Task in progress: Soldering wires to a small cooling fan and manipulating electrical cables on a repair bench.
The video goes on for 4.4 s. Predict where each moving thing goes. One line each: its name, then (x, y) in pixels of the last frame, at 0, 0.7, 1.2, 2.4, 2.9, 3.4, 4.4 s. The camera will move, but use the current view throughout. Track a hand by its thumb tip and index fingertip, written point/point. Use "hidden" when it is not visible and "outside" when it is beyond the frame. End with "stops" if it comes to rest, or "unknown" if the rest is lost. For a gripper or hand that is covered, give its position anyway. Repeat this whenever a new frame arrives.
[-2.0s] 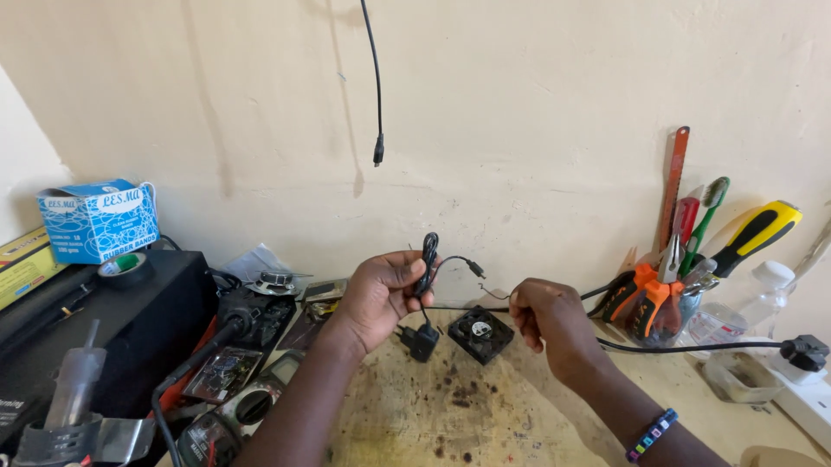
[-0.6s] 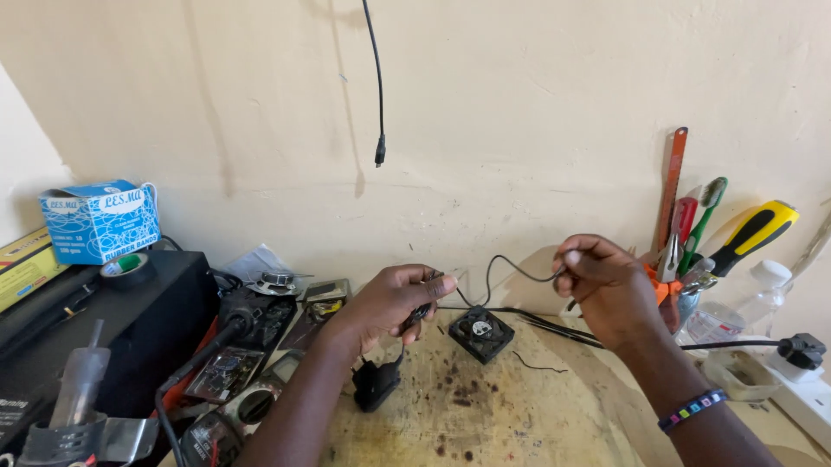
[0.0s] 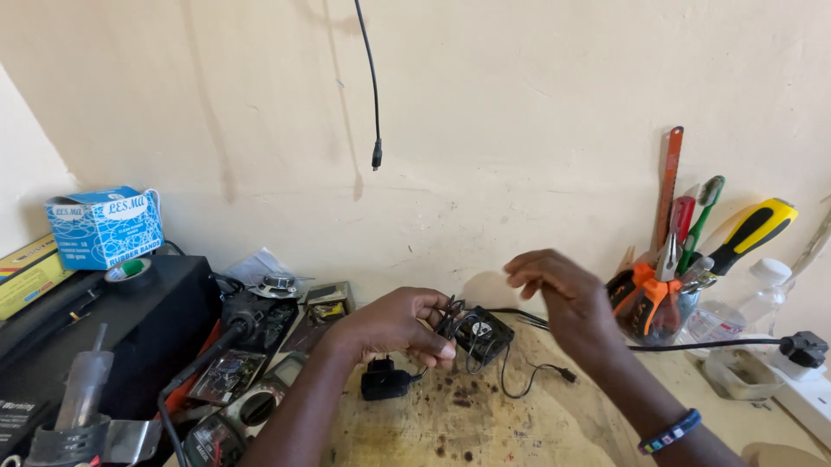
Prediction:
black charger with cable: (392, 376) (371, 380) (357, 389) (364, 390) (364, 393) (374, 390) (364, 393)
black charger connector tip: (566, 375) (575, 352) (583, 325) hidden hidden hidden hidden
left hand: (457, 359)/(460, 318) (428, 335)/(427, 307) (410, 328)/(390, 336) (464, 299)/(462, 243) (453, 278)/(458, 287) (455, 288)/(455, 308) (390, 273)/(387, 248)
right hand: (542, 282)/(509, 284) (614, 246)/(606, 230) (664, 221)/(656, 211) (508, 291)/(505, 274) (529, 274)/(521, 259) (494, 295)/(485, 283) (528, 292)/(509, 290)

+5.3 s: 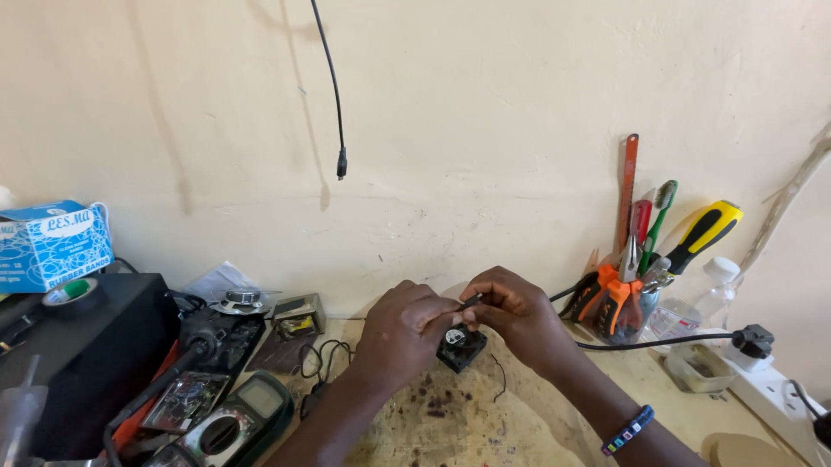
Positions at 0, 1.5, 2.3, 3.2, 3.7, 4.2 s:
black charger connector tip: hidden (436, 267) (437, 268) (467, 288) (465, 286) (473, 297)
left hand: (457, 315)/(459, 304) (433, 292)/(442, 281) (431, 291)/(442, 275) (456, 310)/(463, 288) (452, 311)/(460, 286) (457, 318)/(466, 295)
right hand: (466, 310)/(459, 306) (471, 316)/(453, 315) (453, 324)/(441, 318) (477, 313)/(464, 297) (467, 307)/(472, 302) (480, 314)/(490, 323)

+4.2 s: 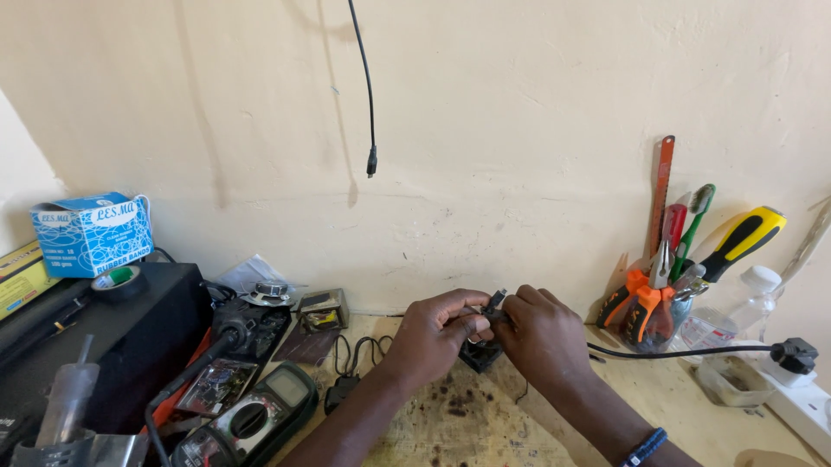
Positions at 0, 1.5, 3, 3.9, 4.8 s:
black cutting pliers: (493, 311) (551, 294) hidden hidden hidden
black charger connector tip: (497, 298) hidden (706, 440) stops
left hand: (480, 319)/(490, 296) (465, 299)/(472, 293) (488, 318)/(484, 318) (465, 305)/(473, 300) (469, 312)/(476, 311)
right hand: (502, 316)/(512, 325) (543, 309)/(558, 316) (489, 316)/(485, 317) (481, 292)/(476, 296) (473, 310)/(472, 304)

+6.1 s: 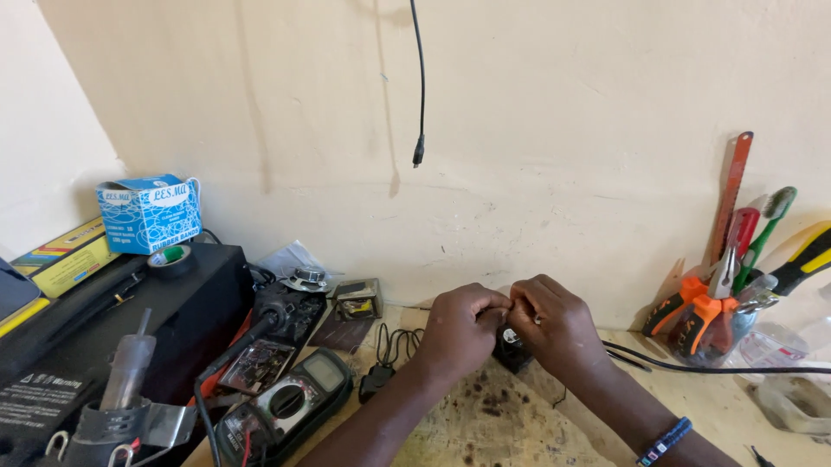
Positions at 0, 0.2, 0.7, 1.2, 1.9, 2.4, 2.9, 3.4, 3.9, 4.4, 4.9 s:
left hand: (504, 308)/(514, 304) (494, 300)/(506, 296) (496, 304)/(508, 302) (503, 305)/(516, 312) (500, 292)/(508, 285) (499, 299)/(514, 298) (505, 291)/(513, 286) (502, 289)/(514, 284) (506, 297)/(517, 296) (505, 286)/(505, 280) (512, 295)/(513, 280)
right hand: (520, 302)/(516, 311) (513, 302)/(507, 303) (511, 299)/(501, 301) (515, 306)/(500, 306) (517, 292)/(511, 290) (519, 299)/(509, 300) (558, 276)/(543, 285) (520, 296)/(518, 295) (522, 298)/(516, 296) (519, 298)/(513, 292) (523, 291)/(514, 290)

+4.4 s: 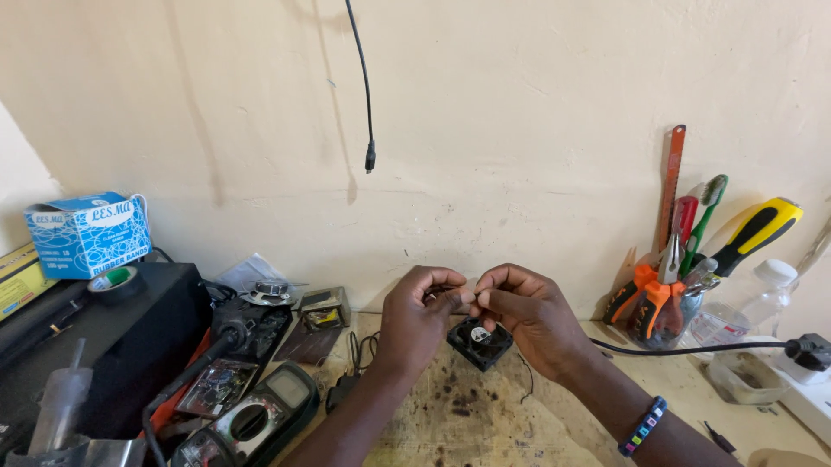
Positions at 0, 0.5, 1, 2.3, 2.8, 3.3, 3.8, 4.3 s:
small metal scissors: hidden hidden hidden hidden hidden (680, 256) (458, 299) (442, 311)
left hand: (466, 286)/(466, 280) (473, 295)/(474, 280) (466, 292)/(475, 283) (452, 295)/(470, 289) (453, 291)/(469, 290) (448, 283)/(458, 286) (436, 279)/(443, 274) (429, 280)/(443, 274)
right hand: (480, 297)/(474, 291) (483, 290)/(475, 290) (479, 291)/(481, 283) (599, 270)/(597, 277) (708, 287)/(678, 281) (721, 226)/(701, 241) (466, 311)/(470, 312) (452, 330)/(447, 310)

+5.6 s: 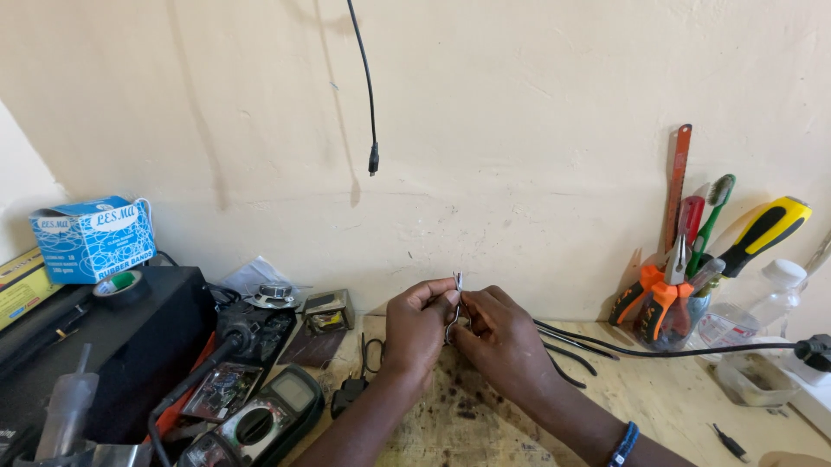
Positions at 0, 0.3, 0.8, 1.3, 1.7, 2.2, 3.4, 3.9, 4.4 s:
small metal scissors: (456, 309) (457, 309) (459, 309) (460, 308) (461, 309) (463, 308) (478, 286) (461, 306) (464, 306)
right hand: (456, 329)/(450, 301) (457, 329)/(451, 299) (461, 327)/(453, 311) (458, 328)/(455, 309) (460, 328)/(458, 315) (461, 325)/(468, 326) (478, 308)/(475, 276) (462, 324)/(454, 297) (467, 325)/(461, 298)

